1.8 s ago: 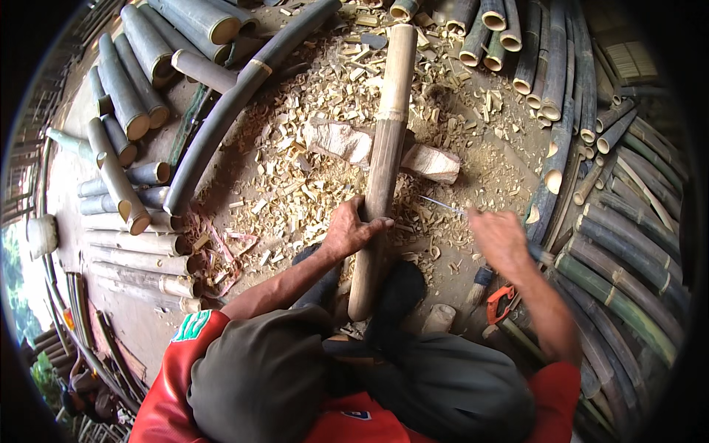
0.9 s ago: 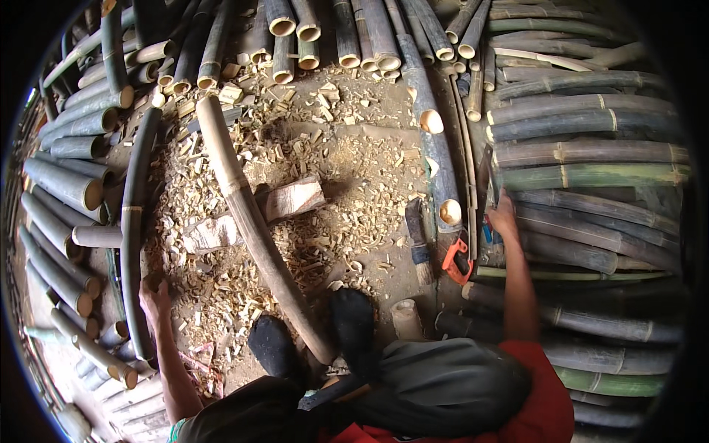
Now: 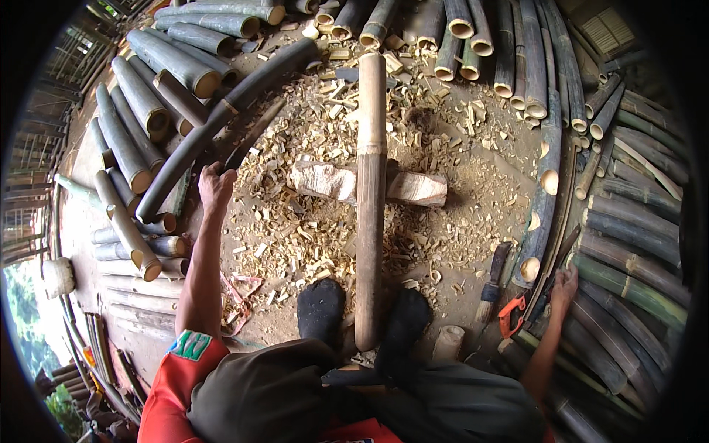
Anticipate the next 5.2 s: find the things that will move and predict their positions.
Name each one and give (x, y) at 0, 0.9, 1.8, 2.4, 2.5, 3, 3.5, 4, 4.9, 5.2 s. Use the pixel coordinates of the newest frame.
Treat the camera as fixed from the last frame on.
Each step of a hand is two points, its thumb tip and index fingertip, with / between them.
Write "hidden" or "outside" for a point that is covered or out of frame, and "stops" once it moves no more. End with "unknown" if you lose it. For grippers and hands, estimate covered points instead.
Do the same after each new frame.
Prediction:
pale bamboo pole with a scraped end: (371, 199) (371, 199) (371, 199) (378, 198) (379, 198) (391, 197) stops
long knife with a dark wrapped handle: (248, 141) (478, 265) (460, 270) (458, 271) (459, 270) (461, 269) (430, 227) (430, 221) (465, 261) (471, 263)
left hand: (227, 175)/(225, 168) (291, 215)/(275, 194) (317, 210)/(320, 205) (383, 259)/(371, 237) (383, 256)/(371, 235) (393, 254)/(381, 233) (392, 250)/(380, 236) (394, 250)/(382, 237) (360, 272)/(342, 244) (346, 299)/(331, 276)
right hand: (557, 271)/(569, 261) (458, 278)/(460, 270) (455, 270)/(445, 279) (455, 270)/(444, 281) (454, 270)/(444, 281) (457, 269)/(447, 280) (439, 237)/(448, 236) (439, 228)/(451, 223) (465, 273)/(480, 252) (398, 312)/(392, 326)

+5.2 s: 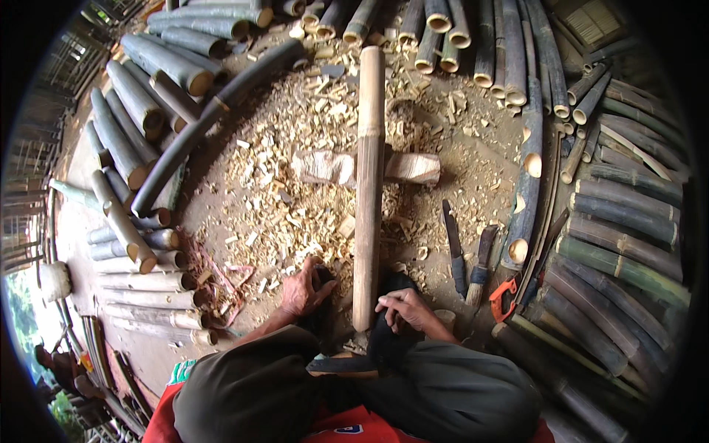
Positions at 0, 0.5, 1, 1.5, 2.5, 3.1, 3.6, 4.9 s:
dark bamboo pole with a short side peg: (204, 119) (204, 119) (204, 119) (204, 119) (206, 120) (159, 125) (204, 170) (222, 202)
long knife with a dark wrapped handle: (455, 248) (455, 248) (455, 248) (455, 248) (455, 248) (455, 248) (454, 245) (411, 206)
left hand: (334, 285)/(319, 264) (337, 274)/(323, 254) (338, 270)/(324, 252) (336, 270)/(328, 254) (175, 172)/(164, 152) (182, 154)/(188, 148) (229, 220)/(223, 207) (234, 237)/(228, 228)
right hand: (387, 296)/(382, 310) (393, 278)/(390, 296) (404, 286)/(401, 292) (365, 295)/(367, 297) (468, 226)/(472, 221) (452, 267)/(465, 253) (452, 267)/(464, 252) (429, 211)/(435, 207)

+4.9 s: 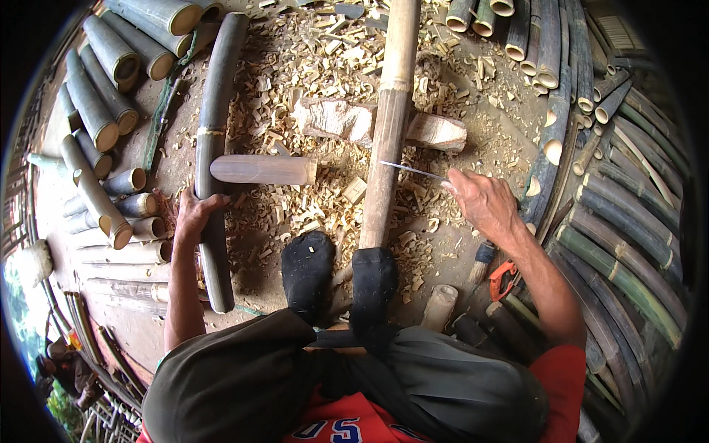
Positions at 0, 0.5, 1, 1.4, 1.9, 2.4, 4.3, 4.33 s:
dark bamboo pole with a short side peg: (211, 157) (215, 142) (214, 161) (215, 159) (215, 161) (215, 161) (256, 130) (257, 130)
long knife with a dark wrapped handle: (438, 177) (493, 189) (434, 196) (429, 186) (433, 179) (432, 174) (466, 200) (467, 201)
left hand: (224, 197)/(216, 185) (235, 195)/(230, 184) (229, 207)/(223, 190) (228, 206)/(218, 188) (225, 205)/(219, 193) (228, 206)/(221, 190) (273, 185)/(263, 168) (274, 185)/(264, 168)
right hand: (455, 186)/(462, 182) (492, 203)/(484, 210) (449, 215)/(442, 183) (447, 206)/(438, 173) (448, 192)/(445, 180) (450, 186)/(459, 186) (473, 215)/(467, 230) (472, 216)/(466, 230)

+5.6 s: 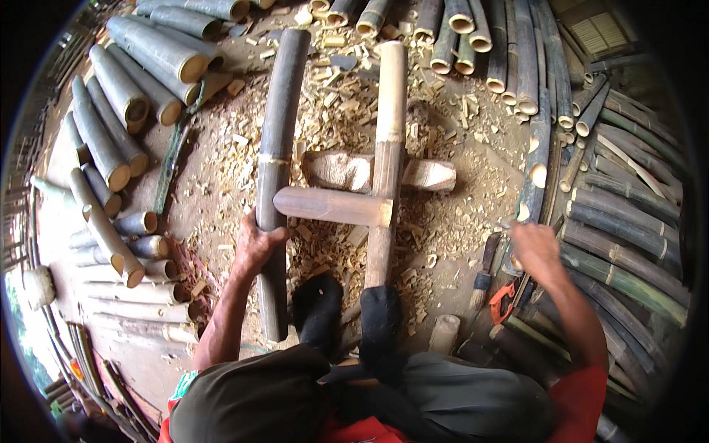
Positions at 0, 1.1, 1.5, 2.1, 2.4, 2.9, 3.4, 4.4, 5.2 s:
dark bamboo pole with a short side peg: (273, 181) (201, 193) (198, 190) (204, 190) stops
long knife with a dark wrapped handle: (512, 229) (447, 235) (446, 221) (419, 186) (418, 187) (411, 221) (410, 229) (416, 189) (417, 182)
left hand: (290, 228)/(281, 210) (309, 224)/(296, 182) (121, 203)/(98, 193) (341, 302)/(336, 296) (338, 295)/(334, 292) stops
right hand: (512, 227)/(513, 229) (442, 244)/(437, 233) (451, 236)/(451, 243) (433, 190)/(443, 192) (431, 191)/(444, 194) (429, 234)/(419, 210) (431, 244)/(416, 216) (429, 193)/(437, 194) (425, 189)/(443, 200)

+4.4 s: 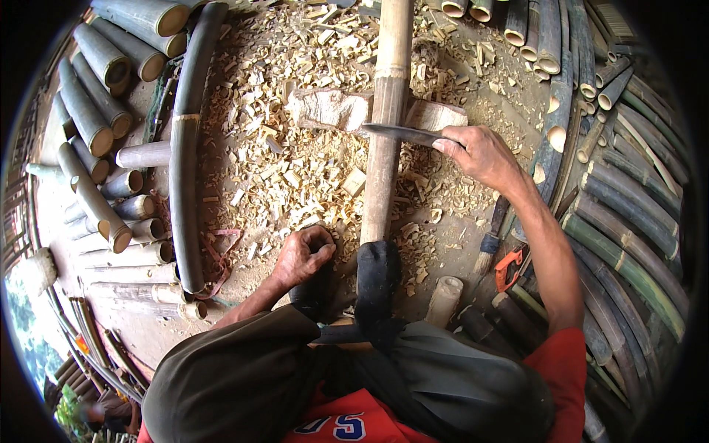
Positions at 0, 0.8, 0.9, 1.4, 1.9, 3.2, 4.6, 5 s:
long knife with a dark wrapped handle: (424, 138) (426, 131) (426, 131) (418, 161) (440, 144) (404, 182) (408, 144) (406, 149)
left hand: (331, 249)/(329, 247) (332, 248)/(329, 246) (332, 249)/(329, 247) (217, 181)/(212, 170) (212, 189)/(202, 173) (185, 186)/(166, 181) (191, 184)/(167, 175) (192, 184)/(168, 175)
right hand: (439, 143)/(448, 146) (435, 139)/(455, 154) (437, 138)/(455, 153) (435, 182)/(427, 151) (445, 167)/(444, 138) (423, 199)/(410, 170) (428, 168)/(417, 135) (427, 168)/(416, 138)

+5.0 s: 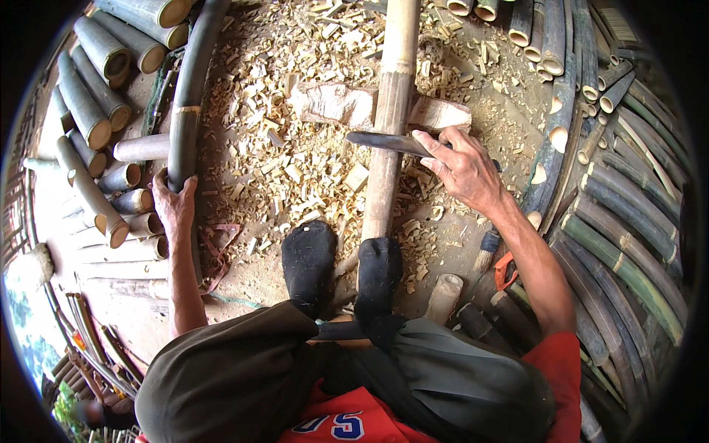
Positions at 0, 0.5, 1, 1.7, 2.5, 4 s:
long knife with a dark wrapped handle: (410, 145) (505, 168) (385, 151) (351, 110) (357, 120) (361, 111)
thick pale wooden club: (443, 300) (443, 300) (443, 300) (443, 300) (500, 201) (450, 229)
left hand: (190, 178)/(167, 169) (193, 174)/(166, 162) (348, 196)/(365, 178) (329, 113)/(298, 119) (332, 122)/(311, 115) (338, 116)/(321, 110)
right hand: (430, 165)/(420, 135) (516, 177)/(516, 173) (422, 223)/(443, 189) (435, 325)/(448, 311) (496, 254)/(491, 203) (442, 210)/(445, 189)

